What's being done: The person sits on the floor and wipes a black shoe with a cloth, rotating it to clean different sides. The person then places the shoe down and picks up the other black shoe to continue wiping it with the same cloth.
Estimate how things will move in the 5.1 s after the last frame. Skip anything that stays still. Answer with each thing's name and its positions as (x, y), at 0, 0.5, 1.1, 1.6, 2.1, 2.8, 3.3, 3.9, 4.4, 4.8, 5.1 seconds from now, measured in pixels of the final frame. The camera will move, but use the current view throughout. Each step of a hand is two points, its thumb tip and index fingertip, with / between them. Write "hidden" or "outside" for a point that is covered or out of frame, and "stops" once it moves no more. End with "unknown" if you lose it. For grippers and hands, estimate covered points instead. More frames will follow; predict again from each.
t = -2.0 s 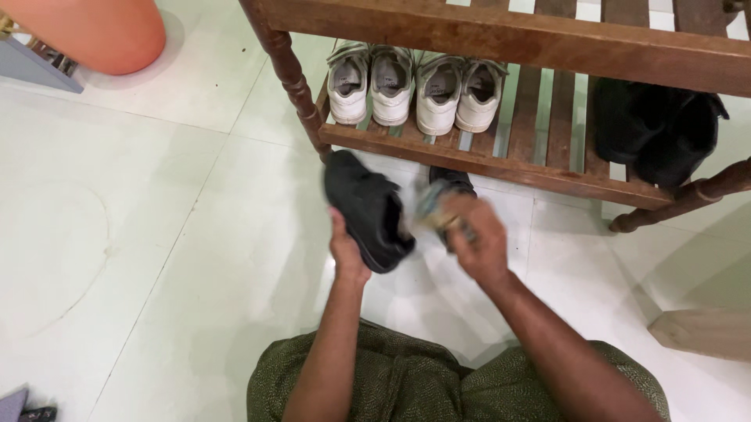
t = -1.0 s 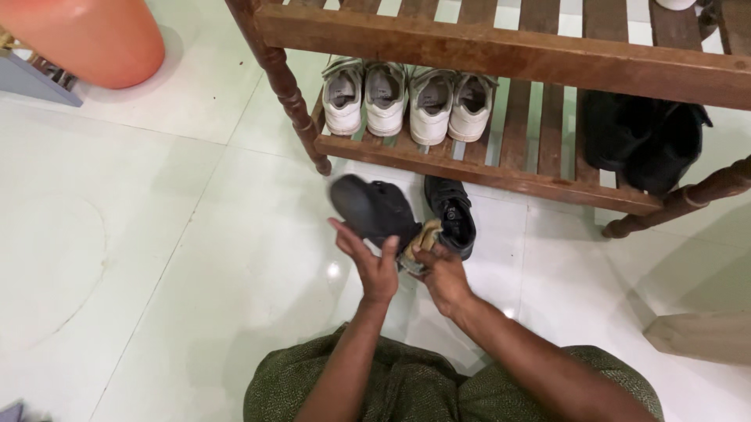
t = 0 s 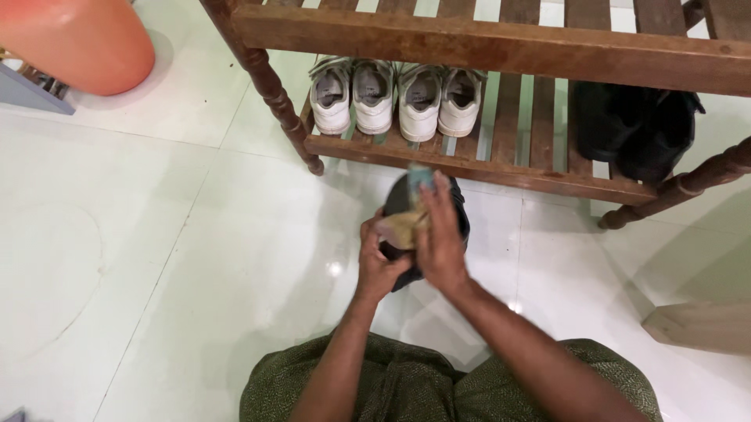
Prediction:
black strap shoe: (401, 229) (383, 220) (398, 221) (404, 222) (389, 216) (345, 228) (379, 216) (374, 204) (353, 215) (412, 261) (372, 233)
multicolored wiping cloth: (408, 211) (426, 211) (422, 234) (444, 180) (393, 227) (400, 216) (413, 235) (374, 224) (430, 238) (406, 198) (402, 223)
left hand: (413, 252)/(386, 209) (360, 224)/(383, 212) (400, 244)/(361, 197) (413, 254)/(379, 203) (408, 251)/(377, 198) (306, 242)/(322, 215) (400, 239)/(349, 204) (381, 236)/(365, 212) (325, 218)/(328, 202) (379, 229)/(412, 229) (348, 217)/(380, 214)
right hand: (420, 219)/(424, 187) (421, 212)/(409, 207) (415, 237)/(405, 234) (453, 197)/(449, 172) (413, 232)/(403, 206) (413, 250)/(396, 247) (418, 236)/(409, 239) (392, 245)/(384, 221) (429, 252)/(422, 242) (424, 203)/(417, 183) (410, 237)/(404, 228)

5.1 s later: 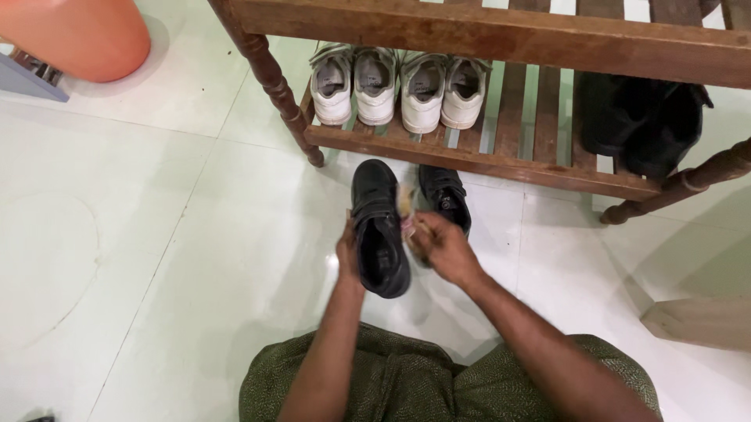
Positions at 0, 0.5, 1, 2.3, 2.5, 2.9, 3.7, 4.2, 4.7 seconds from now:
black strap shoe: (378, 227) (412, 249) (422, 244) (403, 247) (398, 242) (397, 228) (404, 230) (350, 219) (402, 229)
multicolored wiping cloth: (408, 218) (420, 192) (427, 205) (407, 224) (417, 212) (456, 180) (440, 217) (415, 246) (413, 200)
left hand: (354, 211)/(386, 209) (385, 218)/(412, 219) (400, 226)/(396, 206) (368, 244)/(353, 221) (367, 231)/(367, 224) (387, 228)/(374, 210) (385, 237)/(382, 212) (345, 231)/(312, 219) (396, 236)/(375, 211)
right hand: (416, 232)/(411, 224) (430, 193)/(429, 167) (419, 211)/(435, 174) (408, 249)/(412, 206) (412, 238)/(410, 205) (452, 190)/(456, 163) (436, 209)/(419, 201) (428, 240)/(410, 230) (413, 229)/(403, 198)

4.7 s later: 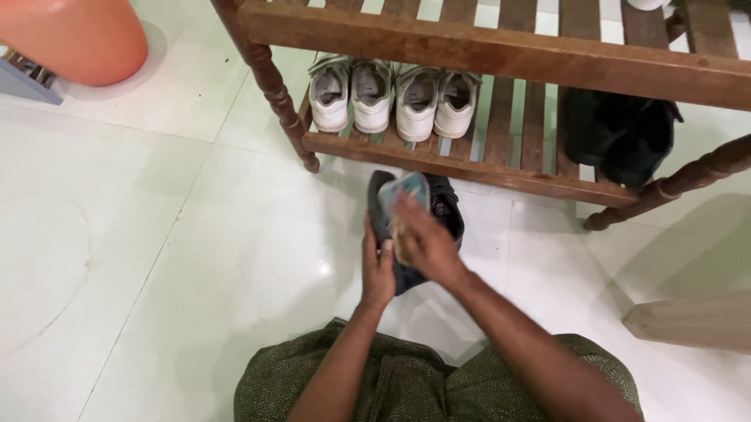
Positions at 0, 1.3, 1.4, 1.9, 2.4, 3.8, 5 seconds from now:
black strap shoe: (392, 232) (419, 254) (404, 244) (395, 230) (364, 201) (354, 208) (376, 199)
multicolored wiping cloth: (404, 204) (403, 184) (399, 189) (406, 175) (451, 239) (368, 238) (406, 155)
left hand: (386, 239)/(367, 215) (388, 234)/(390, 219) (381, 224)/(379, 206) (359, 226)/(388, 214) (334, 204)/(346, 187) (332, 224)/(357, 217) (362, 207)/(340, 179)
right hand: (403, 232)/(394, 203) (392, 198)/(398, 168) (388, 218)/(384, 185) (408, 165)/(398, 151) (449, 242)/(439, 220) (381, 256)/(356, 252) (403, 162)/(410, 130)

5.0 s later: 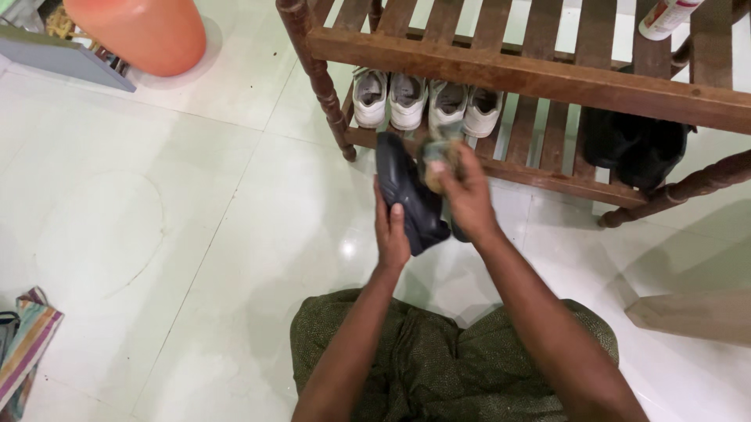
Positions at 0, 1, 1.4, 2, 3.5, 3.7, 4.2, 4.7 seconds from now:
black strap shoe: (408, 197) (412, 209) (398, 190) (390, 189) (402, 208) (394, 205) (420, 219) (430, 207)
multicolored wiping cloth: (438, 162) (435, 154) (438, 247) (404, 187) (424, 144) (401, 173) (403, 194) (478, 186)
left hand: (397, 202)/(379, 178) (379, 200)/(414, 192) (382, 195)/(364, 174) (386, 199)/(366, 177) (405, 226)/(376, 201) (394, 216)/(368, 194) (402, 215)/(388, 190) (396, 202)/(415, 185)
right hand: (435, 168)/(442, 141) (443, 167)/(436, 147) (456, 243)/(444, 228) (423, 217)/(402, 199) (425, 170)/(425, 152) (415, 196)/(400, 179) (421, 198)/(404, 179) (469, 212)/(458, 190)

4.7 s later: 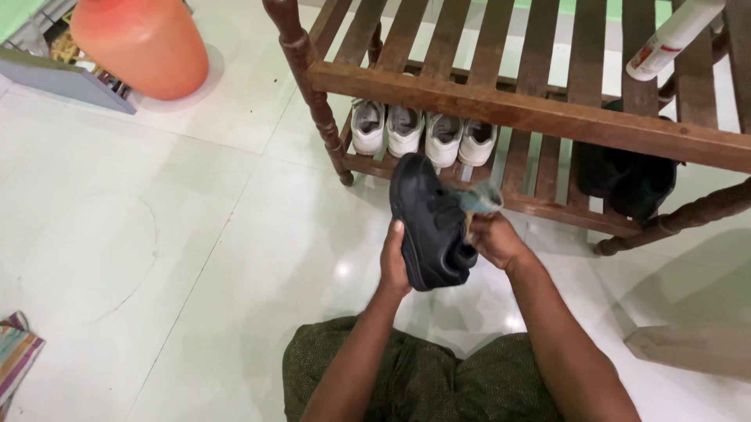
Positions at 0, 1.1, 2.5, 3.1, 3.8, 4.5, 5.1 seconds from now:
black strap shoe: (429, 225) (389, 199) (399, 206) (387, 210) (393, 257) (395, 221) (387, 222)
multicolored wiping cloth: (476, 204) (397, 245) (445, 210) (401, 254) (425, 250) (421, 245) (397, 255)
left hand: (396, 220)/(414, 204) (373, 220)/(379, 199) (394, 217)/(371, 192) (368, 217)/(367, 200) (368, 252)/(394, 240) (407, 247)/(376, 223) (377, 234)/(371, 216)
right hand: (468, 230)/(456, 208) (414, 237)/(394, 230) (449, 218)/(441, 206) (418, 261)/(399, 255) (432, 260)/(421, 240) (432, 249)/(422, 243) (410, 266)/(401, 250)

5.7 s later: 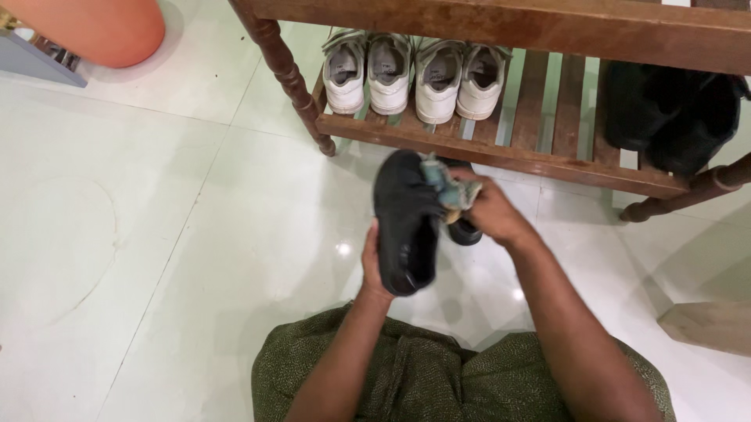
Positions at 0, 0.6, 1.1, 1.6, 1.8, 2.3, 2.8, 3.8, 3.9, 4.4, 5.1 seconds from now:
black strap shoe: (407, 223) (348, 197) (396, 200) (352, 203) (413, 228) (393, 220) (417, 243) (416, 222) (431, 230) (359, 208) (402, 198)
multicolored wiping cloth: (451, 190) (413, 218) (395, 208) (438, 191) (443, 174) (429, 197) (454, 165) (403, 194) (438, 167) (417, 251) (419, 152)
left hand: (376, 217)/(415, 204) (364, 211)/(317, 206) (402, 226)/(397, 210) (327, 209)/(354, 190) (380, 214)/(411, 213) (364, 215)/(402, 209) (390, 226)/(434, 238) (405, 223)/(406, 216) (417, 230)/(420, 220) (332, 218)/(347, 200) (404, 226)/(374, 195)
right hand: (449, 207)/(440, 179) (421, 223)/(412, 222) (410, 221)/(397, 203) (459, 206)/(436, 198) (452, 191)/(445, 159) (437, 206)/(424, 189) (467, 166)/(459, 146) (415, 210)/(402, 186) (449, 185)/(440, 156) (407, 228)/(395, 228) (417, 194)/(420, 154)

